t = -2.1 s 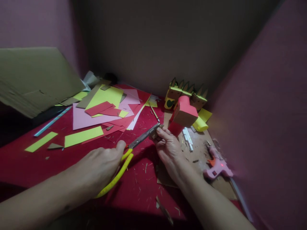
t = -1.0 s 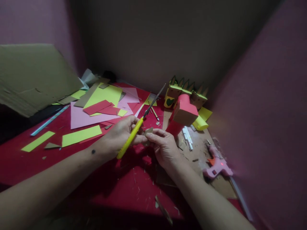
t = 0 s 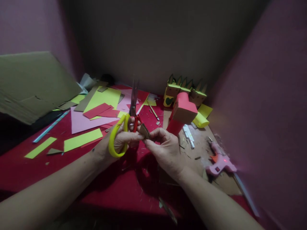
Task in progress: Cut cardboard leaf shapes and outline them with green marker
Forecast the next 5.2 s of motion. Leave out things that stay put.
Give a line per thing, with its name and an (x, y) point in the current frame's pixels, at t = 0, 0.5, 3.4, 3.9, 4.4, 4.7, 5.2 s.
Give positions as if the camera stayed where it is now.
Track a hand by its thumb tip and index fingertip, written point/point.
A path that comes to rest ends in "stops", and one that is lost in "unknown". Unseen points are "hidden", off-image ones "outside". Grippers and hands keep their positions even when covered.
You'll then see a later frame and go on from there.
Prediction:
yellow and red handled scissors: (131, 115) (129, 114) hidden hidden (122, 122) (132, 115) (133, 116)
small brown cardboard leaf shape: (144, 132) (146, 138) (149, 136) (147, 134) (149, 130) stops
right hand: (143, 138)/(147, 141) (148, 145)/(151, 147) (148, 139)/(144, 139) (148, 136)/(146, 138) (149, 131)/(146, 130) (147, 131)/(143, 129) (145, 133)/(142, 132)

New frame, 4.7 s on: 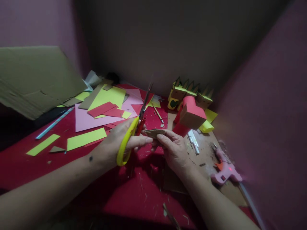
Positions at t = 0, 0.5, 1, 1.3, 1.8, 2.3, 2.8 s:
yellow and red handled scissors: (140, 117) (140, 117) (141, 119) (139, 121) (138, 120) (140, 122) (144, 125)
small brown cardboard leaf shape: (153, 134) (154, 134) (155, 135) (152, 135) (148, 141) (152, 140) (155, 135)
left hand: (156, 140)/(144, 134) (153, 136)/(144, 129) (154, 139)/(145, 129) (158, 131)/(146, 136) (149, 141)/(141, 134) (153, 141)/(144, 131) (158, 141)/(144, 131)
right hand: (155, 135)/(150, 132) (152, 136)/(149, 134) (156, 138)/(154, 135) (158, 140)/(147, 137) (146, 148)/(145, 132) (149, 144)/(151, 137) (153, 139)/(158, 132)

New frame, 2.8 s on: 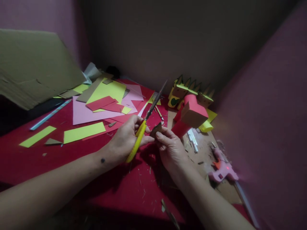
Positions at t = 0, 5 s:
small brown cardboard leaf shape: (156, 131) (156, 138)

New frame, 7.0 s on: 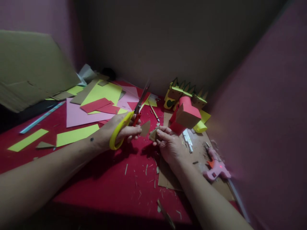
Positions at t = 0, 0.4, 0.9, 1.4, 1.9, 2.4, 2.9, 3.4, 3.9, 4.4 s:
yellow and red handled scissors: (135, 112) (136, 111) (141, 119) (137, 127) (134, 135) (135, 137) (134, 137) (134, 138) (136, 138) (132, 117)
small brown cardboard leaf shape: (145, 128) (145, 128) (148, 136) (150, 134) (153, 134) (153, 135) (153, 135) (152, 135) (152, 135) (149, 135)
small brown cardboard leaf shape: (153, 135) (150, 139) (145, 142) stops
left hand: (144, 131)/(137, 126) (142, 131)/(136, 125) (146, 140)/(140, 132) (136, 135)/(134, 133) (129, 140)/(125, 144) (130, 141)/(125, 146) (129, 141)/(124, 145) (128, 141)/(125, 146) (131, 145)/(123, 147) (141, 136)/(133, 134)

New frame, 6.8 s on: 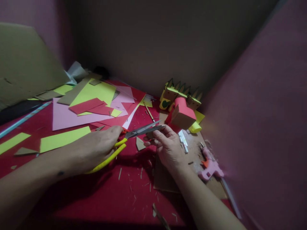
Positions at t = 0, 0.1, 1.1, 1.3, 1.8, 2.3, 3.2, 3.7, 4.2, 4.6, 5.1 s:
left hand: (121, 142)/(118, 143) (121, 143)/(117, 144) (124, 144)/(118, 147) (124, 145)/(117, 149) (124, 146)/(120, 149) (124, 146)/(120, 149) (122, 144)/(117, 149) (118, 144)/(115, 147) (122, 144)/(116, 147) (117, 147)/(115, 149) (122, 144)/(115, 150)
right hand: (152, 129)/(155, 129) (153, 129)/(155, 129) (149, 132)/(152, 133) (148, 132)/(152, 133) (148, 132)/(152, 133) (149, 132)/(153, 132) (149, 132)/(154, 133) (149, 131)/(153, 134) (152, 130)/(153, 132) (151, 132)/(153, 134) (150, 132)/(149, 132)

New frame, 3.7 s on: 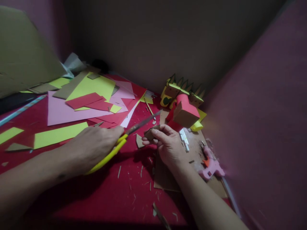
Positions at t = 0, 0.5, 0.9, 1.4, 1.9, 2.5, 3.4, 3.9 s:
yellow and red handled scissors: (126, 134) (126, 134) (128, 137) (127, 137) (130, 127) (134, 111) (132, 113) (111, 112)
small brown cardboard leaf shape: (151, 134) (151, 132) (150, 135) (149, 135) (149, 133) (147, 130) (147, 133) (157, 130)
right hand: (151, 129)/(154, 131) (154, 127)/(154, 129) (152, 129)/(154, 132) (151, 129)/(150, 130) (152, 128)/(154, 127) (158, 122)/(147, 129) (150, 130)/(154, 131) (157, 127)/(159, 128)

